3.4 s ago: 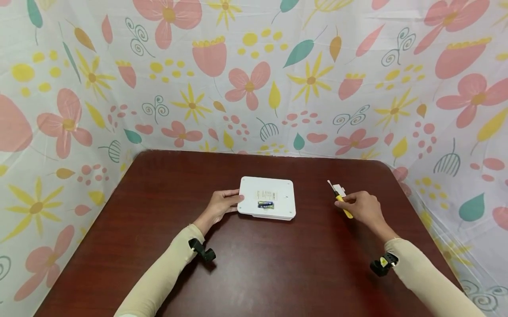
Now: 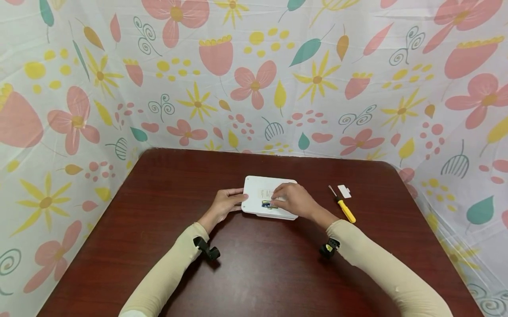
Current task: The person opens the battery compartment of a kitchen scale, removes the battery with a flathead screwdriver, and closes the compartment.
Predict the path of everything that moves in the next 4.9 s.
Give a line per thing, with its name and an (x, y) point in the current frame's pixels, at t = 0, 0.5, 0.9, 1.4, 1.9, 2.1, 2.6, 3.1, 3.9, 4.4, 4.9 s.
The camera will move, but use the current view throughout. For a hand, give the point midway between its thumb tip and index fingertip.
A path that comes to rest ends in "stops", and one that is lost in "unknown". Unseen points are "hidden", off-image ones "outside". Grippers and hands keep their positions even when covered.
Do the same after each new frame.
small blue and gold battery: (268, 203) (268, 203) (268, 202) (281, 194) (311, 186) (316, 188) (313, 191) stops
right hand: (279, 203) (279, 205) (279, 203) (291, 196) (322, 190) (327, 190) (323, 193) (322, 194) (323, 193) (323, 192) (308, 187)

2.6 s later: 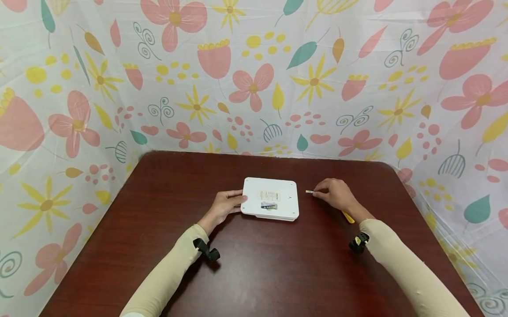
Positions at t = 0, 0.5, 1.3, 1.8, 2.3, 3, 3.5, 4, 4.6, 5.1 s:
right hand: (322, 193) (321, 195) (322, 194) (322, 192) (307, 188) (278, 201) (275, 207) stops

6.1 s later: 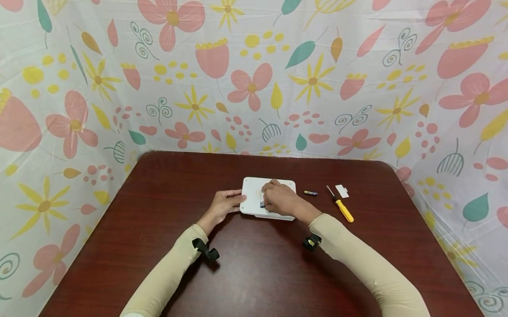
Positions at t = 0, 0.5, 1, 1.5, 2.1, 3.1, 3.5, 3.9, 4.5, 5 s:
small blue and gold battery: (264, 206) (264, 204) (272, 195) (303, 189) (315, 194) (311, 199) stops
right hand: (279, 209) (276, 208) (283, 198) (311, 192) (324, 196) (320, 202) (321, 201) (328, 197) (349, 187) (354, 189)

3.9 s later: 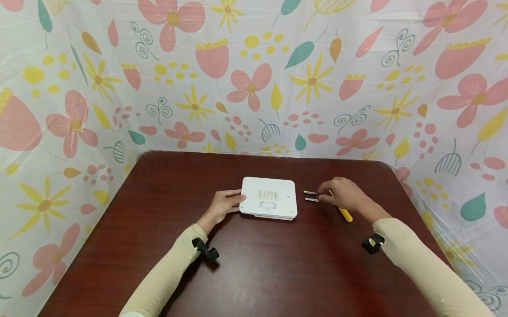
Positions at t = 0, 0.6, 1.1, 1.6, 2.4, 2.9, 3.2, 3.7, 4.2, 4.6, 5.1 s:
white plastic battery cover: (341, 190) (341, 190) (341, 191) (340, 191) (346, 186) (352, 183) (350, 180) (335, 175) (314, 178) (291, 187) (272, 198)
right hand: (327, 197) (348, 187) (353, 189) (351, 189) (360, 186) (365, 179) (361, 176) (346, 175) (326, 179) (303, 189) (283, 200)

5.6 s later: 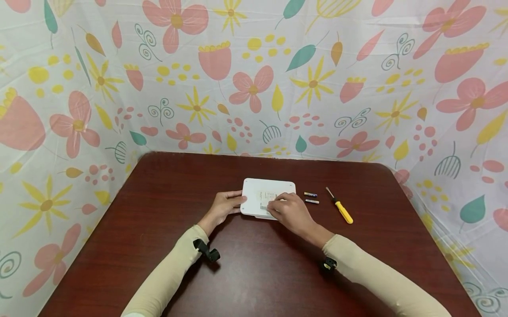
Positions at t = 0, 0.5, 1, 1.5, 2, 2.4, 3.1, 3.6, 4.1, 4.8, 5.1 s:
right hand: (276, 209) (275, 210) (275, 210) (277, 211) (275, 210) (276, 210) (277, 212) (294, 199) (307, 194) (302, 201) (302, 202)

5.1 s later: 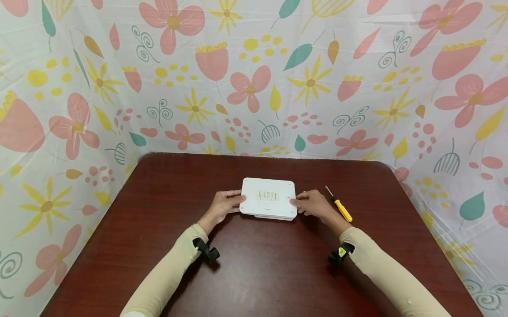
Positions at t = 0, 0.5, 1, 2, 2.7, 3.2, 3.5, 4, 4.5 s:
white kitchen scale: (268, 199) (268, 199) (268, 196) (268, 188) (268, 186) (268, 190) (269, 195) (268, 201) (267, 203)

